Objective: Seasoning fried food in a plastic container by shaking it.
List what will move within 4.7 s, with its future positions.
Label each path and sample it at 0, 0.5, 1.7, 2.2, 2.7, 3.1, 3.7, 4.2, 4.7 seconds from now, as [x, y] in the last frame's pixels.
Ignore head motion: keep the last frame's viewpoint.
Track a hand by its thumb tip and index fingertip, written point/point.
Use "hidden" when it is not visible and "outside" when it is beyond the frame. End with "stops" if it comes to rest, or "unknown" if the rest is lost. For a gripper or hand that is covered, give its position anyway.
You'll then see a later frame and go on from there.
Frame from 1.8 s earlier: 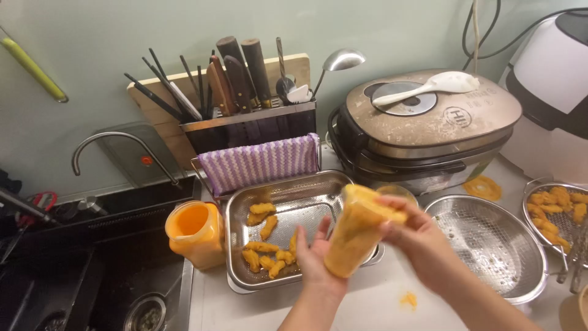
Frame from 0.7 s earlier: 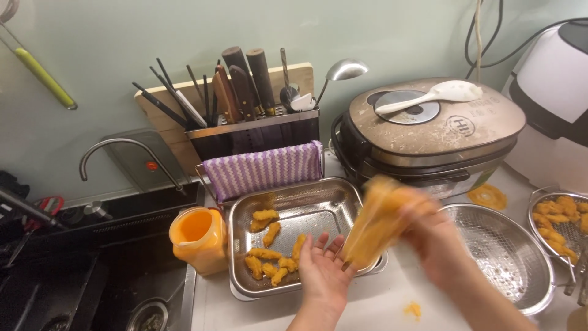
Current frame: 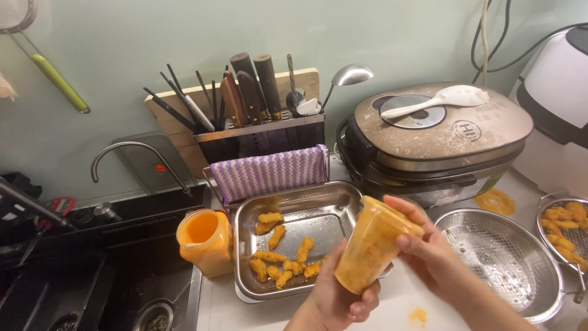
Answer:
clear plastic cup of fried food: [372, 248] [370, 246] [378, 252] [382, 254] [385, 249] [387, 238] [384, 253] [391, 234] [382, 236]
powder-coated plastic cup lid: [392, 215] [389, 208] [397, 220] [403, 222] [404, 217] [412, 204] [409, 222] [420, 200] [406, 202]
left hand: [342, 240]/[389, 268] [304, 237]/[341, 224] [317, 233]/[353, 229] [317, 237]/[350, 233] [325, 236]/[350, 238] [319, 238]/[345, 238] [358, 250]/[388, 269] [302, 238]/[339, 226] [301, 239]/[339, 230]
right hand: [397, 244]/[385, 202] [392, 241]/[388, 220] [401, 245]/[394, 219] [408, 246]/[401, 222] [409, 242]/[406, 219] [419, 229]/[407, 214] [410, 250]/[395, 204] [428, 221]/[403, 197] [409, 224]/[396, 205]

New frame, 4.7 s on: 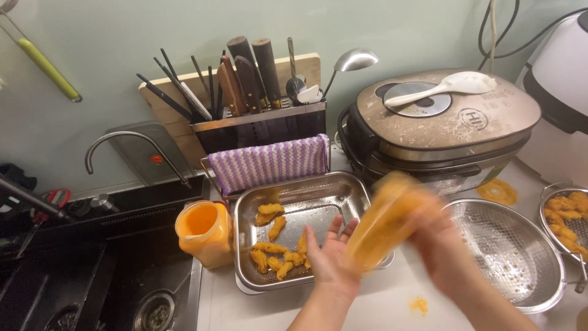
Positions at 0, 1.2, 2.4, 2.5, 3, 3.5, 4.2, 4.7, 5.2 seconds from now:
clear plastic cup of fried food: [384, 225] [364, 243] [377, 239] [377, 238] [373, 235] [368, 229] [381, 233] [387, 224] [392, 216]
powder-coated plastic cup lid: [409, 190] [385, 210] [399, 204] [397, 207] [395, 203] [384, 203] [405, 198] [413, 193] [420, 186]
left hand: [301, 228]/[340, 219] [309, 224]/[339, 219] [306, 232]/[341, 223] [300, 231]/[337, 227] [310, 229]/[340, 229] [370, 247]/[347, 224] [301, 230]/[337, 223] stops
right hand: [412, 213]/[398, 194] [390, 234]/[381, 209] [403, 234]/[394, 209] [402, 233]/[398, 209] [401, 227]/[396, 204] [391, 221]/[382, 198] [412, 228]/[399, 203] [422, 222]/[416, 200] [425, 206]/[415, 188]

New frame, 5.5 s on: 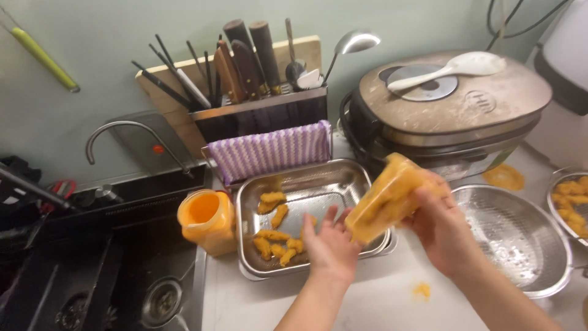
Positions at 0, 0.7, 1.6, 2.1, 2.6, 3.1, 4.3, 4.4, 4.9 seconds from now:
clear plastic cup of fried food: [386, 201] [391, 205] [392, 195] [384, 224] [380, 217] [375, 228] [395, 195] [367, 226] [367, 210]
powder-coated plastic cup lid: [414, 171] [417, 170] [420, 165] [405, 188] [406, 180] [395, 188] [425, 167] [386, 195] [382, 180]
left hand: [306, 215]/[335, 206] [305, 216]/[337, 208] [342, 215]/[354, 211] [350, 217]/[400, 245] [303, 217]/[340, 205] [301, 218]/[340, 204] [306, 214]/[331, 210] [319, 209]/[342, 210] [340, 217]/[369, 232]
right hand: [421, 193]/[416, 177] [427, 193]/[420, 174] [422, 182]/[420, 172] [413, 212]/[395, 175] [399, 214]/[387, 194] [399, 216]/[389, 191] [433, 188]/[421, 170] [387, 218]/[383, 194] [409, 213]/[406, 163]

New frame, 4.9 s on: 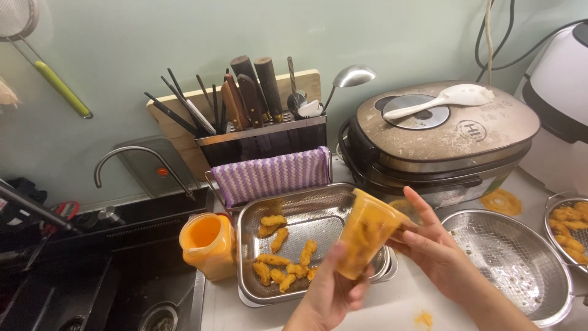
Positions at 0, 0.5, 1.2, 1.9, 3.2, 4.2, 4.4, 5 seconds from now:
clear plastic cup of fried food: [367, 235] [365, 250] [359, 252] [391, 215] [378, 240] [392, 225] [390, 236] [372, 247]
powder-coated plastic cup lid: [381, 206] [387, 219] [378, 219] [417, 188] [399, 208] [419, 194] [413, 201] [385, 219]
left hand: [340, 242]/[370, 257] [299, 237]/[333, 228] [307, 233]/[336, 228] [331, 236]/[340, 227] [312, 237]/[339, 235] [300, 242]/[337, 228] [306, 242]/[340, 233] [364, 253]/[347, 236]
right hand: [408, 238]/[404, 189] [395, 248]/[392, 220] [382, 243]/[375, 220] [423, 208]/[419, 200] [404, 230]/[396, 209] [431, 217]/[418, 199] [418, 224]/[399, 203] [395, 238]/[382, 214]

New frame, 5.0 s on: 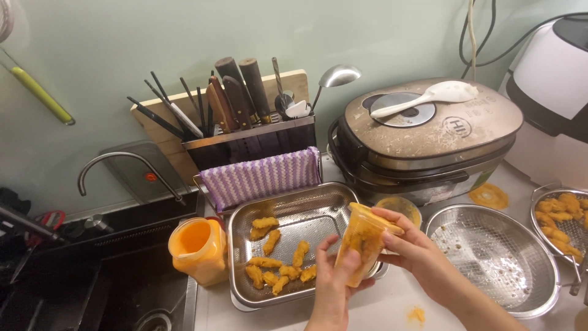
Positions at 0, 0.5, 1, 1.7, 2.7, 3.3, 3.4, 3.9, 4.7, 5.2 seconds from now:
clear plastic cup of fried food: [363, 246] [404, 217] [385, 233] [402, 219] [375, 270] [445, 290] [455, 296] [430, 297] [464, 298] [504, 272]
powder-coated plastic cup lid: [376, 218] [437, 188] [411, 202] [431, 193] [387, 238] [458, 277] [462, 282] [441, 274] [408, 278] [391, 280]
left hand: [356, 252]/[338, 236] [314, 236]/[358, 231] [299, 245]/[336, 236] [319, 241]/[342, 238] [322, 242]/[360, 240] outside/[440, 292] outside/[443, 295] outside/[414, 305] [476, 325]/[455, 271] [528, 317]/[499, 257]
right hand: [386, 236]/[372, 212] [437, 211]/[421, 177] [416, 225]/[403, 206] [439, 210]/[421, 187] [398, 264]/[389, 239] [456, 239]/[427, 257] [443, 242]/[442, 271] [442, 298]/[428, 257] [449, 283]/[445, 252] [583, 260]/[556, 241]

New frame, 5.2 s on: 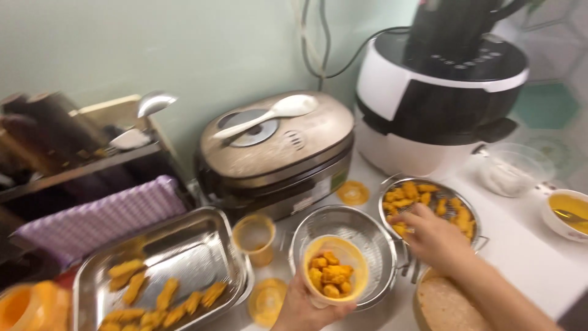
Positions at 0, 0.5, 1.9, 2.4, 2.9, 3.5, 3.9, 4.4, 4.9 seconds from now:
clear plastic cup of fried food: [334, 270] [412, 261] [411, 262] [436, 269] [424, 266] [433, 272] [437, 273] [442, 272] [452, 270]
pair of long dark chopsticks: [413, 262] [456, 223] outside outside outside outside outside outside outside
seasoned fried food piece: hidden hidden [479, 296] [511, 295] stops
seasoned fried food piece: hidden hidden hidden hidden [472, 246] [488, 309] stops
left hand: [349, 310]/[332, 256] [416, 289]/[406, 243] [415, 295]/[402, 244] [448, 305]/[429, 249] [431, 301]/[413, 248] [446, 304]/[428, 251] [447, 312]/[442, 253] [463, 310]/[448, 247] [446, 304]/[438, 248]
right hand: [410, 235]/[392, 223] [457, 233]/[447, 211] [570, 280]/[548, 297] [555, 311]/[532, 299] outside outside/[562, 301] [570, 299]/[543, 293] [577, 307]/[543, 298] outside/[568, 301]

